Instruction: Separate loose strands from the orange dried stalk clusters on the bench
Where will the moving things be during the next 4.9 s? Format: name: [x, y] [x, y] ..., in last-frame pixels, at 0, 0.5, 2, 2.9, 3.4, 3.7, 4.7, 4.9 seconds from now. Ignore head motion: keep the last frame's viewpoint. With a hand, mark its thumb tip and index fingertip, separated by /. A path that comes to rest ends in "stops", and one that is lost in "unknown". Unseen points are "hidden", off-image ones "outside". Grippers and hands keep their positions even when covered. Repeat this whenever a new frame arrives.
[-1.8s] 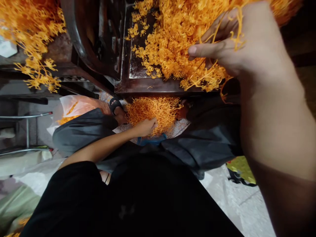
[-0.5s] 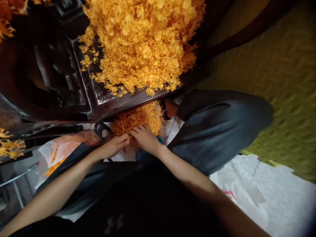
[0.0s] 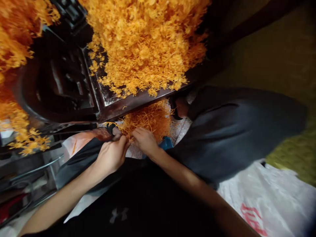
stripped orange stalk strand: [126, 134] [132, 130] hidden hidden hidden hidden hidden hidden
left hand: [125, 143]/[123, 146] [125, 133]/[123, 126] [96, 76]/[96, 64] outside outside outside outside outside
right hand: [136, 135]/[134, 137] [142, 131]/[140, 134] [130, 118]/[131, 117] [132, 145]/[131, 136] outside outside unknown

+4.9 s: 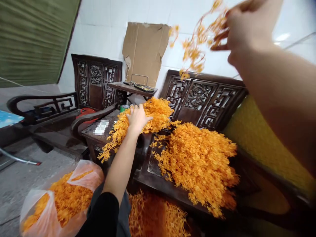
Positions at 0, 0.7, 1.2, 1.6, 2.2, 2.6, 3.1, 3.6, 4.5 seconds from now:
long orange flowered stalk strand: hidden [187, 183] [197, 170] [195, 170] [195, 172] [215, 193] [212, 197] [211, 194] [213, 191]
left hand: [151, 116]/[141, 106] [200, 165]/[195, 164] [200, 173]/[200, 166] [195, 166]/[191, 151] [200, 168]/[192, 168] [201, 182]/[197, 150] [200, 170]/[195, 171] [172, 159]/[172, 155] [177, 160]/[177, 161]

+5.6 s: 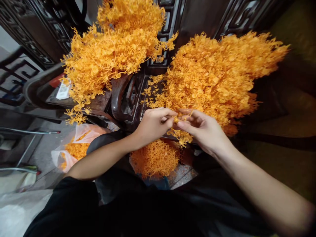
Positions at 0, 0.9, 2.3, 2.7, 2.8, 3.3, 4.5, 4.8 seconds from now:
long orange flowered stalk strand: [180, 130] [171, 214] [174, 212] [180, 204] [206, 206] [194, 154] [200, 153] [203, 153]
left hand: [170, 119]/[177, 119] [198, 134]/[213, 129] [202, 131]/[199, 127] [210, 127]/[204, 126] [205, 127]/[197, 125] [167, 100]/[167, 101] [150, 154]/[152, 156] [168, 145]/[171, 120]
right hand: [176, 123]/[180, 110] [168, 195]/[163, 197] [169, 193]/[163, 193] [171, 187]/[163, 194] [179, 170]/[172, 167] [181, 120]/[185, 111] unknown

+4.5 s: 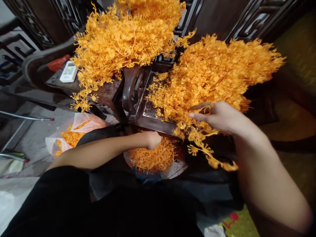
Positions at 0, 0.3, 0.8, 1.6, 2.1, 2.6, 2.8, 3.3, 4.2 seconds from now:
long orange flowered stalk strand: [207, 145] [212, 144] [200, 126] [204, 114] [241, 130] [196, 111] [193, 107] [199, 132] [212, 138]
left hand: [152, 147]/[153, 149] [176, 137]/[179, 114] [200, 110]/[188, 118] [188, 107]/[188, 111] [171, 108]/[171, 111] [201, 122]/[207, 65] [205, 114]/[201, 65] [198, 106]/[196, 97] [203, 84]/[194, 96]

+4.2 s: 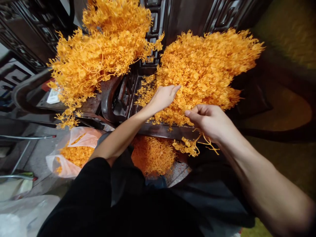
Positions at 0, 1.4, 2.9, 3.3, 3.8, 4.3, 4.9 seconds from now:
long orange flowered stalk strand: [194, 142] [184, 146] [177, 134] [184, 142] [198, 133] [170, 135] [176, 120]
left hand: [182, 85]/[177, 97] [155, 77]/[165, 91] [168, 110]/[168, 114] [158, 98]/[161, 95] [185, 136]/[182, 133] [166, 128]/[164, 129] [168, 125]/[172, 106]
right hand: [178, 110]/[194, 118] [171, 131]/[175, 140] [170, 124]/[176, 128] [173, 120]/[180, 123] [216, 91]/[210, 110] [166, 127]/[172, 131] [182, 104]/[185, 106]

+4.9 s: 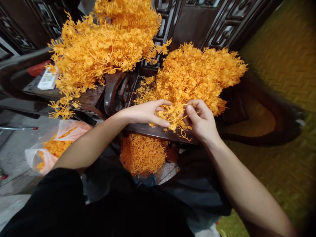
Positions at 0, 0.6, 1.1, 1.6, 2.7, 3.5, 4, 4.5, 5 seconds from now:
long orange flowered stalk strand: [177, 120] [187, 113] [208, 119] [205, 118] [215, 127] [197, 129] [211, 130] [204, 119] [187, 116]
left hand: [171, 123]/[174, 106] [167, 102]/[167, 102] [159, 98]/[161, 98] [175, 100]/[178, 97] [156, 101]/[160, 96] [165, 116]/[164, 119] [161, 100]/[163, 92] [167, 103]/[167, 104] [192, 123]/[184, 106]
right hand: [185, 105]/[186, 108] [197, 108]/[195, 107] [216, 107]/[214, 108] [215, 105]/[211, 105] [214, 107]/[218, 108] [199, 115]/[199, 114] [201, 109]/[200, 110] [209, 104]/[209, 104] [193, 100]/[190, 103]

